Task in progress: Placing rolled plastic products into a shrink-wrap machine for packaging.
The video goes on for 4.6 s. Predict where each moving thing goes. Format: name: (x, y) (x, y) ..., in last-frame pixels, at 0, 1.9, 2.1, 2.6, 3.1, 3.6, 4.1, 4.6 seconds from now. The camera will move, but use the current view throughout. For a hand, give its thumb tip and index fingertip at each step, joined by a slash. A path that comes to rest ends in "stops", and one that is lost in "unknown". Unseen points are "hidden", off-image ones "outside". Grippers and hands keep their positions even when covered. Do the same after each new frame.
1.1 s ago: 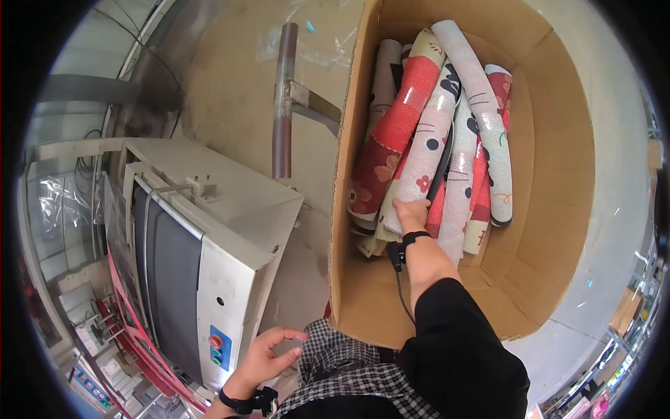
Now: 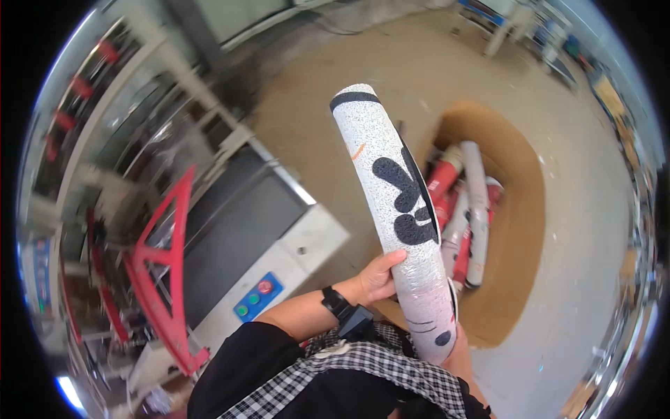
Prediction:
white and pink rolled mat with black cartoon print: (405, 225) (231, 211) (236, 209) (216, 220) (198, 261) (153, 295) (142, 305) (142, 305)
left hand: (406, 253)/(429, 245) (164, 322)/(177, 320) (170, 327)/(178, 321) (174, 334)/(182, 331) (175, 331)/(183, 329) (170, 334)/(182, 330) (170, 336)/(180, 331) (167, 323)/(176, 323)
right hand: (418, 360)/(444, 319) (323, 147)/(295, 125) (367, 121)/(361, 98) (333, 141)/(329, 133) (282, 176)/(285, 171) (251, 211)/(244, 204) (235, 262)/(238, 263) (231, 268)/(235, 269)

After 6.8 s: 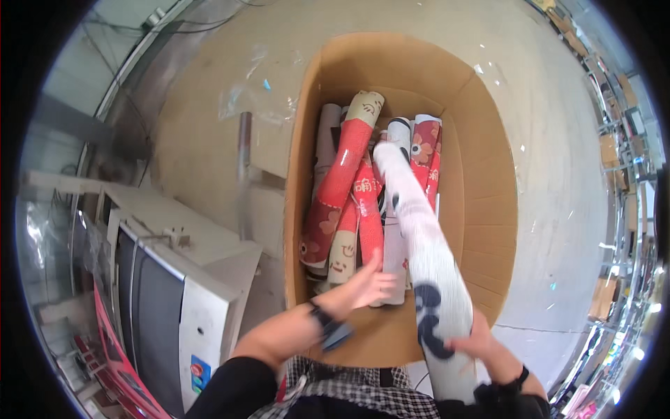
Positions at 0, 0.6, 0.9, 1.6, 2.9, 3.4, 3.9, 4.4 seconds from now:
white and pink rolled mat with red flower: (431, 262) hidden hidden hidden (108, 324) (123, 331) (114, 357) (114, 392)
left hand: (371, 250)/(389, 256) outside/(479, 318) outside/(247, 387) (116, 337)/(85, 308) (151, 411)/(159, 416) (158, 399)/(161, 393) (170, 406)/(173, 401) (166, 407)/(169, 403)

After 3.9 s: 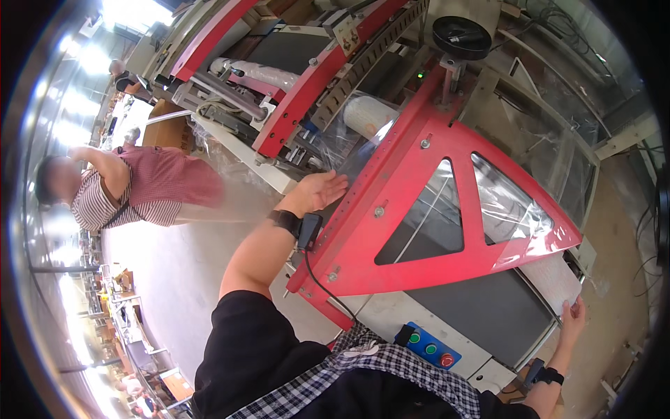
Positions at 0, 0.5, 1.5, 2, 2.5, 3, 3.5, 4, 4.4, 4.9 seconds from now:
white and pink rolled mat with red flower: (492, 201) (444, 182) (368, 128) (368, 128) hidden hidden hidden hidden hidden hidden
white and pink rolled mat with orange squiggle: outside outside outside outside outside (465, 407) (465, 410) outside outside outside
left hand: (333, 168)/(341, 175) (334, 163)/(340, 170) (349, 162)/(365, 171) (359, 160)/(370, 175) (312, 152)/(314, 152) (492, 411)/(504, 405) (447, 416)/(460, 409) outside outside (437, 371)/(433, 364)
right hand: (568, 303)/(577, 295) (546, 273)/(554, 264) (515, 331)/(518, 324) (490, 392)/(492, 387) (461, 417)/(468, 411) (430, 404)/(429, 405) (432, 403)/(434, 405) outside outside outside

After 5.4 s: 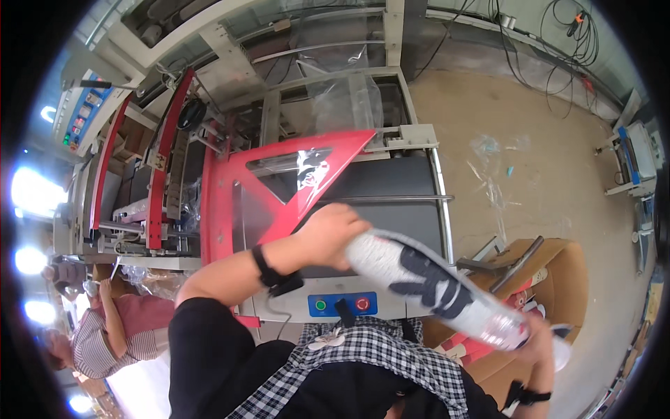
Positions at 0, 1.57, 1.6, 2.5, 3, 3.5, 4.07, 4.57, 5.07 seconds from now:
white and pink rolled mat with orange squiggle: (455, 296) (359, 176) (358, 175) (307, 179) (210, 191) hidden hidden hidden hidden
red rolled mat with cream end and flowers: (499, 298) (499, 298) (499, 298) (499, 298) (499, 298) (499, 298) (499, 298) (502, 291) (507, 392)
left hand: (349, 257)/(366, 229) (198, 222)/(224, 232) (202, 219)/(226, 228) (205, 235)/(218, 237) (205, 239)/(211, 240) (175, 255)/(171, 259) (455, 323)/(473, 300) (490, 278)/(509, 253) (486, 347)/(482, 358)
right hand: (504, 350)/(516, 314) (484, 182)/(492, 160) (487, 184)/(493, 161) (402, 181)/(399, 157) (359, 205)/(360, 178) (474, 331)/(477, 326) (451, 325)/(451, 325) (463, 285)/(467, 296) (479, 410)/(478, 394)

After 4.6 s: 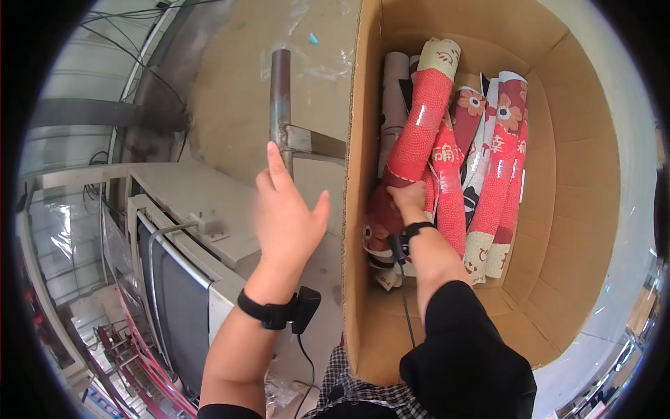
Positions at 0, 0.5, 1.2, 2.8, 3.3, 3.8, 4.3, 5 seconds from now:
red rolled mat with cream end and flowers: (412, 147) outside hidden (73, 276) (117, 280) (132, 318) (145, 339) (152, 346)
left hand: (318, 196)/(266, 149) (468, 267)/(492, 273) unknown
right hand: (388, 190)/(415, 188) (524, 410)/(524, 358) outside/(538, 413) (166, 113)/(147, 94) (150, 195)/(153, 190) (157, 254)/(148, 238) (160, 247)/(147, 229) (162, 251)/(154, 232)

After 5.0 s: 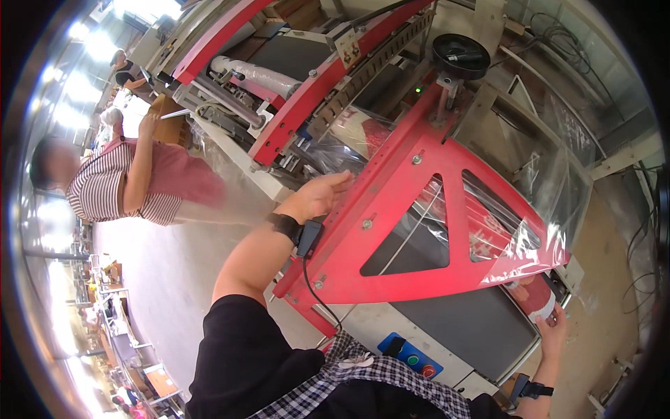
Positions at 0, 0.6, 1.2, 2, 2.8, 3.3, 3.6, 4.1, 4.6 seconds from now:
red rolled mat with cream end and flowers: (471, 215) (416, 175) (366, 137) (366, 137) hidden hidden hidden hidden hidden
red rolled mat with cream end and characters: hidden hidden hidden hidden hidden hidden (460, 418) (458, 397) outside
left hand: (343, 169)/(352, 179) (335, 173)/(344, 183) (345, 189)/(349, 195) (423, 404)/(428, 395) (443, 381)/(460, 365) (360, 389)/(382, 360) (423, 414)/(442, 404) (416, 409)/(439, 406) (418, 414)/(438, 416)
right hand: (540, 319)/(553, 301) (512, 294)/(522, 276) (505, 410)/(511, 406) outside outside outside outside (414, 390)/(416, 401) outside

